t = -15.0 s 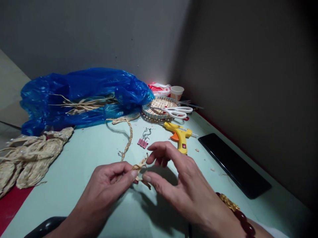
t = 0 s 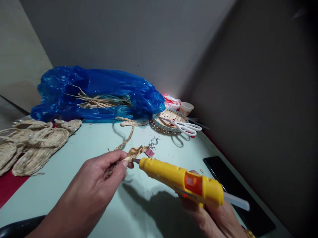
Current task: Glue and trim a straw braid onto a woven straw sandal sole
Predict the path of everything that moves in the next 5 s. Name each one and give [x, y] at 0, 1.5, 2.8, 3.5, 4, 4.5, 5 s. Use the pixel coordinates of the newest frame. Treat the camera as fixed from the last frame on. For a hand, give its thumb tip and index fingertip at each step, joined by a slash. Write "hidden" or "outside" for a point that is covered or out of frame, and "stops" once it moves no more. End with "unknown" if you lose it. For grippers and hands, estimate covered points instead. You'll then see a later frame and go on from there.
short straw braid piece: [129, 159] [129, 156] [143, 194] [151, 204] [152, 204] stops
yellow hot glue gun: hidden [182, 171] [190, 155] [192, 162] stops
left hand: [133, 159]/[132, 164] [133, 160]/[131, 167] [145, 193]/[137, 216] [151, 203]/[139, 225] [150, 203]/[142, 221] [153, 196]/[146, 218] [152, 195]/[144, 213]

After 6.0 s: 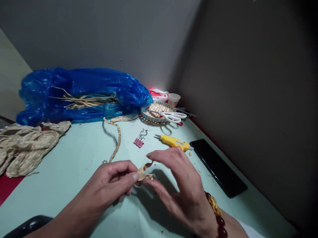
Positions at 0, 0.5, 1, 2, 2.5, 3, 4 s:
short straw braid piece: [141, 175] [140, 172] [138, 177] [140, 177] [141, 182] [139, 186] [131, 159]
left hand: [142, 173]/[138, 187] [139, 167]/[136, 182] [139, 171]/[137, 186] [140, 174]/[133, 192] [141, 180]/[131, 197] [137, 180]/[128, 199] [128, 157]/[124, 175]
right hand: [150, 179]/[149, 165] [146, 176]/[149, 187] [144, 202]/[142, 217] [144, 174]/[146, 180] [140, 184]/[143, 184] [145, 184]/[142, 191] [182, 142]/[184, 151]

